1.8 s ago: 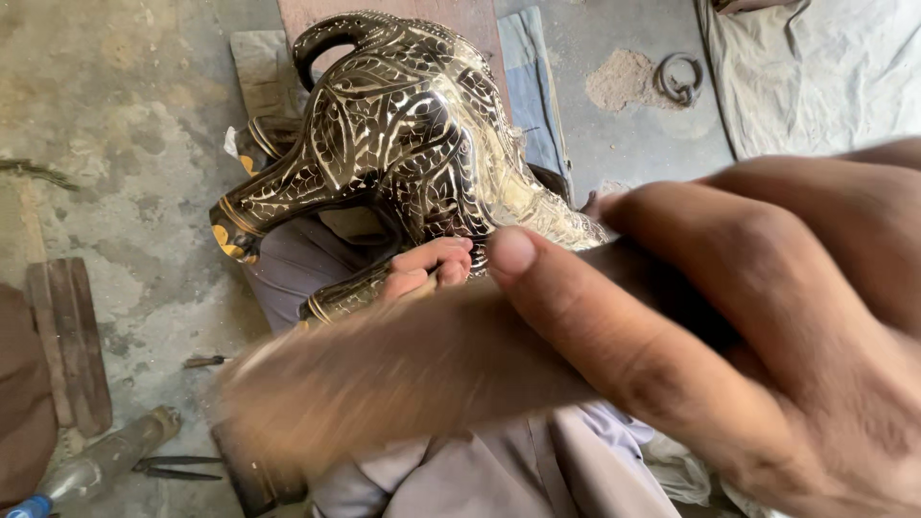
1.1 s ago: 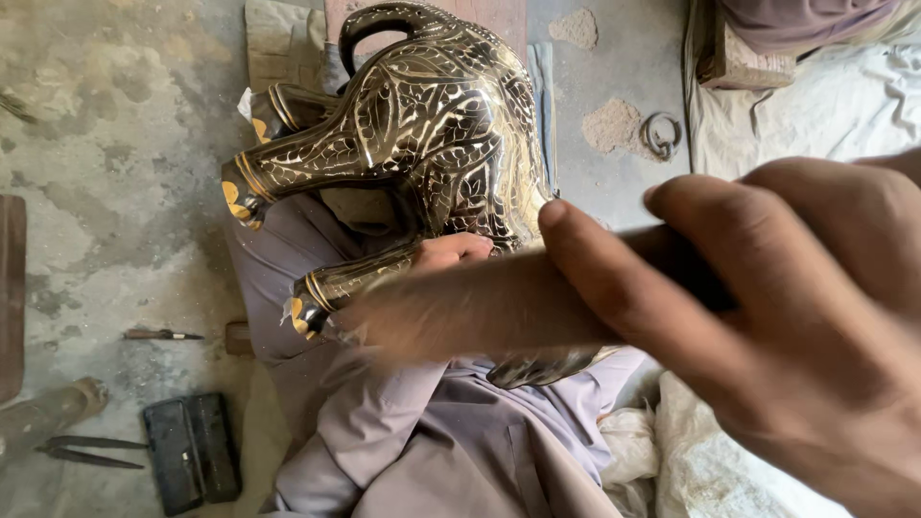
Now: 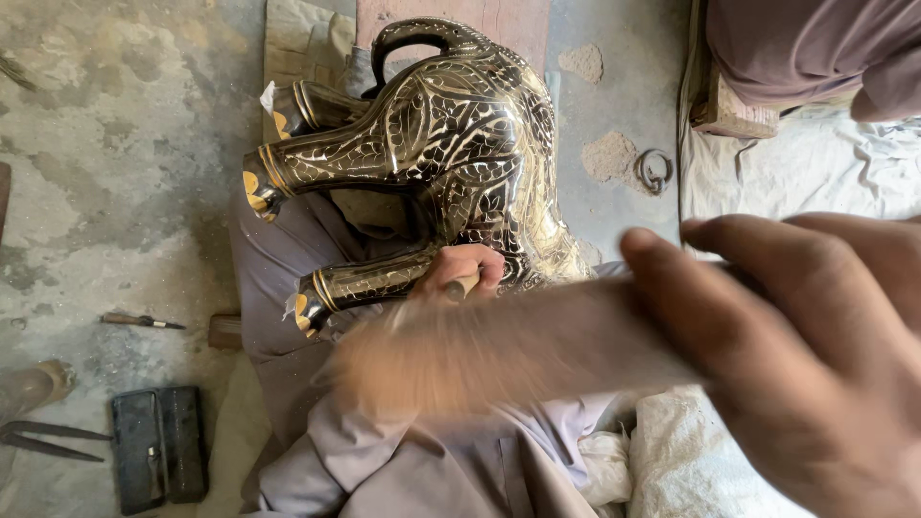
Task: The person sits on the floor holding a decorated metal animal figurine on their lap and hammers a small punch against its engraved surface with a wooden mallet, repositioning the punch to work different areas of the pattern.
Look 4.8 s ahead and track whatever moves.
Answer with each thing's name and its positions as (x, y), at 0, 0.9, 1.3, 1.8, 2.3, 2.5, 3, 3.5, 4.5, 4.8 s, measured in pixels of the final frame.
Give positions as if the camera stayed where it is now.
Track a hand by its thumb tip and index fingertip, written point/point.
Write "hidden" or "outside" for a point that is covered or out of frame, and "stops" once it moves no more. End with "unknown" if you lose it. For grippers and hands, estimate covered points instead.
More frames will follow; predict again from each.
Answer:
wooden mallet: (568, 338) (589, 298) (582, 368) (548, 274) (566, 253) (563, 261) (582, 288) (663, 249) (750, 233) (736, 243)
small metal punch: (460, 286) (454, 286) (451, 286) hidden hidden hidden hidden (392, 265) (676, 149) (713, 154)
left hand: (499, 316)/(494, 304) (481, 281)/(467, 266) (497, 300)/(478, 282) (489, 294)/(475, 273) (483, 285)/(467, 260) (478, 283)/(461, 254) (465, 295)/(447, 263) (423, 269)/(399, 251) (691, 172)/(678, 142) (716, 188)/(724, 145)
right hand: (675, 306)/(635, 236) (694, 332)/(654, 234) (674, 330)/(640, 245) (662, 275)/(620, 191) (631, 243)/(632, 190) (624, 244)/(637, 208) (622, 241)/(640, 216) (747, 281)/(784, 233) (711, 284)/(713, 280) (700, 295)/(705, 290)

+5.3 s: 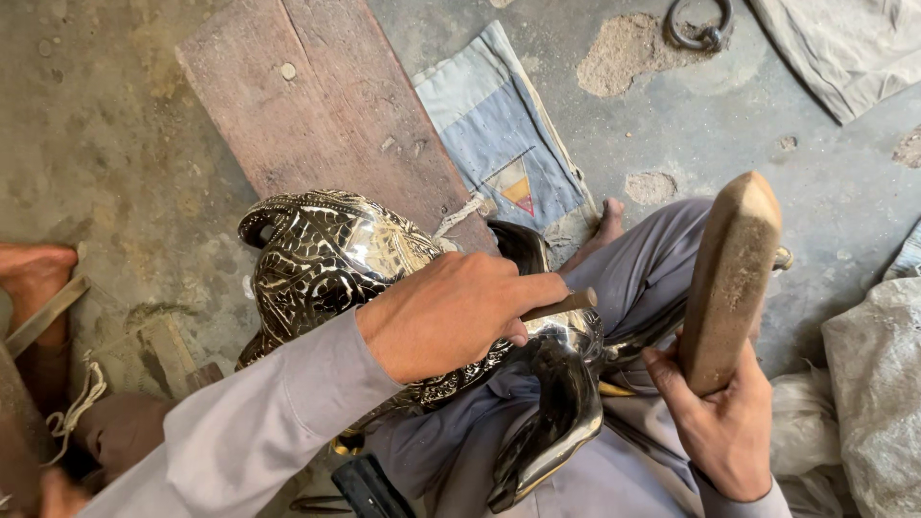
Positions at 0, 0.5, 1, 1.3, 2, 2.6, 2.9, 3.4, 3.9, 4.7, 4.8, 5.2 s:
wooden mallet: (727, 288) (753, 370) (736, 349) (658, 367) (757, 398) (704, 359) (724, 371) (612, 353) (617, 354) (721, 375) (615, 364) (724, 321)
small metal punch: (555, 305) (562, 348) (557, 338) (554, 333) (551, 361) (550, 342) (549, 358) (533, 347) (540, 353) (546, 364) (533, 360) (496, 309)
left hand: (522, 329)/(558, 295) (527, 342)/(552, 338) (516, 343)/(569, 322) (509, 341)/(568, 320) (512, 350)/(549, 342) (506, 346)/(552, 329) (513, 348)/(537, 341) (500, 346)/(548, 329) (507, 352)/(541, 338) (505, 361)/(539, 346) (504, 361)/(534, 342) (508, 343)/(523, 297)
right hand: (654, 361)/(680, 346) (633, 370)/(663, 356) (629, 379)/(652, 376) (625, 382)/(641, 388) (614, 387)/(642, 382) (620, 384)/(642, 375) (610, 385)/(635, 373) (615, 385)/(642, 369) (622, 391)/(645, 372) (622, 395)/(645, 379) (627, 396)/(646, 379) (654, 380)/(683, 363)

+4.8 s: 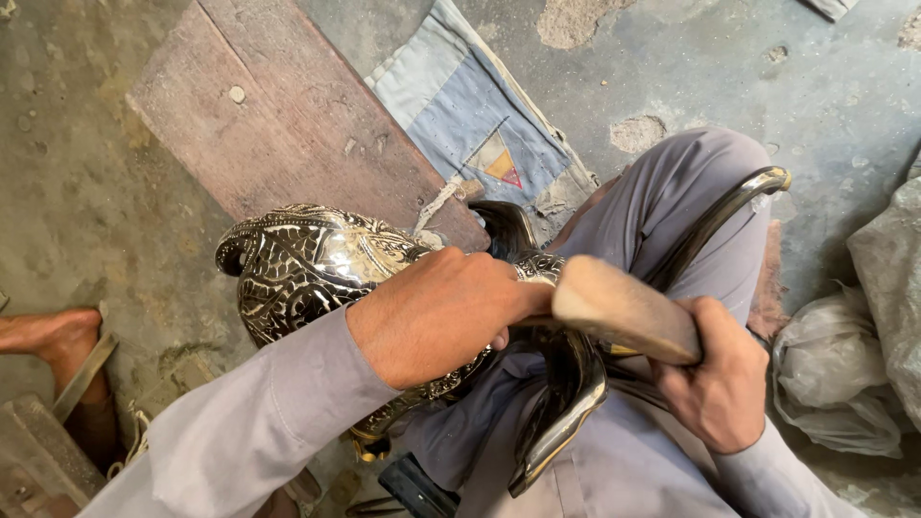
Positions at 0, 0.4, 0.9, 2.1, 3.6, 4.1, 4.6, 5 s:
wooden mallet: (630, 312) (739, 245) (745, 106) (416, 180) (580, 190) (615, 194) (674, 65) (569, 173)
small metal punch: (535, 321) (474, 271) (430, 274) (416, 280) (489, 242) (465, 235) (468, 236) (480, 231)
left hand: (506, 327)/(533, 302) (494, 304)/(498, 252) (466, 280)/(437, 275) (442, 278)/(422, 282) (473, 269)/(483, 242) (472, 269)/(462, 228) (469, 270)/(463, 229) (463, 267)/(467, 240)
right hand: (648, 343)/(666, 321) (674, 320)/(703, 297) (673, 241)/(710, 193) (579, 116)/(480, 47) (679, 218)/(671, 155) (682, 230)/(687, 176) (658, 198)/(676, 145) (663, 206)/(651, 150)

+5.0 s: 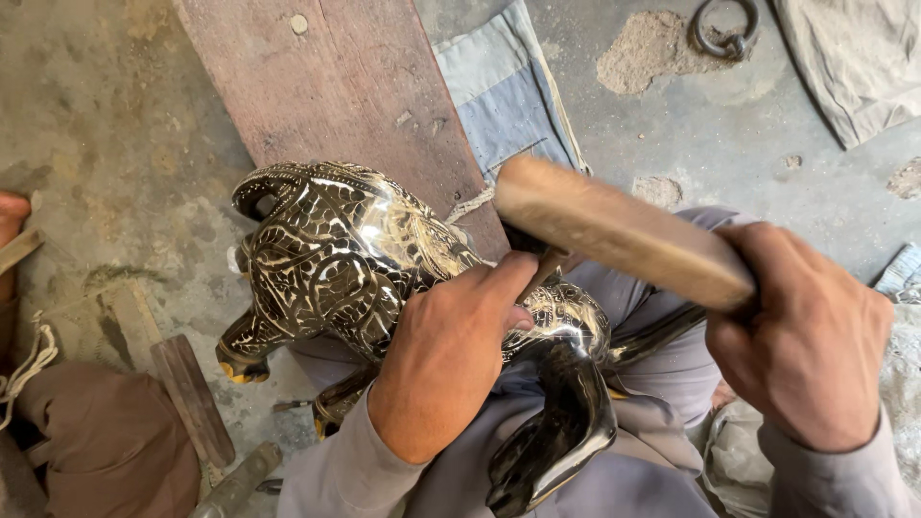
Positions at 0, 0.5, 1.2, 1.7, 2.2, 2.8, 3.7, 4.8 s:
wooden mallet: (633, 240) (502, 275) (473, 267) (509, 259) (428, 295) (404, 258) (476, 311) (626, 225)
small metal punch: (541, 272) hidden hidden (453, 319) hidden hidden hidden (533, 289)
left hand: (513, 302)/(526, 278) (492, 324)/(470, 315) (478, 327)/(454, 316) (482, 325)/(454, 318) (477, 327)/(449, 320) (473, 326)/(443, 313) (458, 339)/(435, 338) (536, 325)/(530, 282)
right hand: (714, 300)/(722, 247) (662, 265)/(630, 202) (681, 269)/(618, 177) (656, 243)/(612, 178) (627, 267)/(579, 197) (601, 254)/(567, 178) (683, 305)/(655, 223) (708, 309)/(706, 253)

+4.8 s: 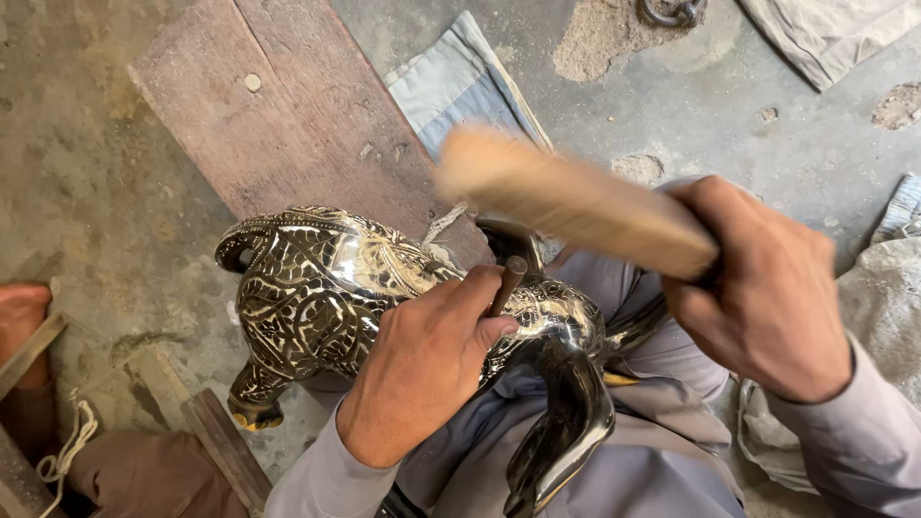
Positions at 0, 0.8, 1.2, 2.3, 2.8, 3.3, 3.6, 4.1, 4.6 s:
wooden mallet: (590, 209) (719, 217) (750, 227) (714, 241) (615, 255) (632, 297) (671, 294) (808, 189) (651, 262)
small metal punch: (505, 288) (544, 279) (559, 290) (545, 268) (540, 283) (570, 300) (576, 277) (542, 270) (560, 272)
left hand: (514, 323)/(501, 282) (544, 315)/(539, 270) (529, 309)/(557, 277) (550, 307)/(534, 276) (546, 308)/(539, 271) (532, 298)/(573, 287) (544, 299)/(582, 271) (543, 306)/(533, 268) (552, 304)/(554, 267)
right hand: (685, 277)/(672, 222) (687, 313)/(710, 275) (686, 317)/(714, 280) (696, 313)/(748, 281) (691, 305)/(720, 248) (669, 343)/(695, 304) (669, 348)/(698, 312) (688, 285)/(731, 261) (692, 323)/(722, 279)

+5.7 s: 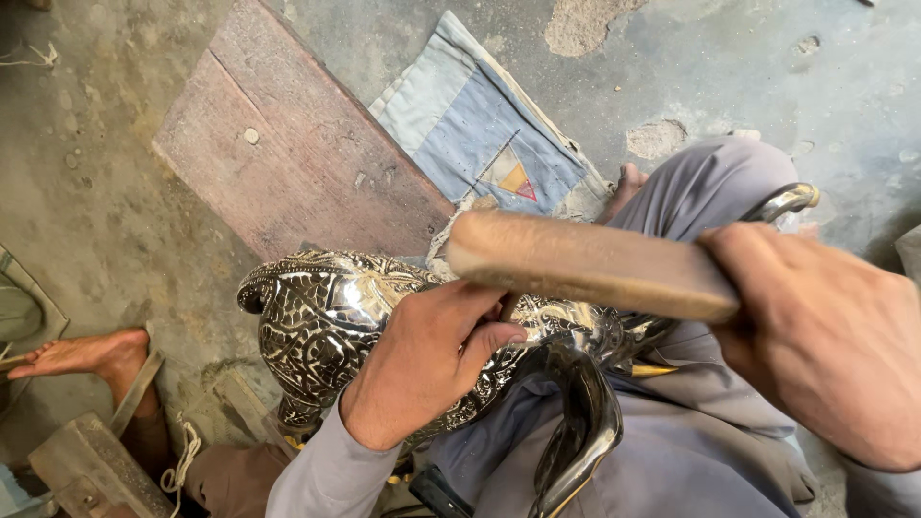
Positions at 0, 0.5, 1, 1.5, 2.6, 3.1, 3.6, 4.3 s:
wooden mallet: (602, 268) (623, 277) (733, 196) (628, 241) (855, 165) (666, 250) (740, 222) (722, 240)
small metal punch: (507, 308) (543, 311) (514, 294) (524, 290) (531, 290) (563, 289) (549, 295) (555, 301)
left hand: (521, 325)/(507, 288) (524, 331)/(545, 295) (522, 325)/(509, 286) (530, 328)/(523, 287) (537, 324)/(526, 287) (546, 324)/(556, 288) (520, 320)/(555, 280) (512, 328)/(542, 300)
right hand: (697, 306)/(711, 251) (676, 323)/(700, 268) (684, 305)/(736, 266) (701, 302)/(718, 241) (715, 286)/(761, 256) (693, 323)/(722, 275) (705, 313)/(749, 279) (679, 335)/(712, 292)

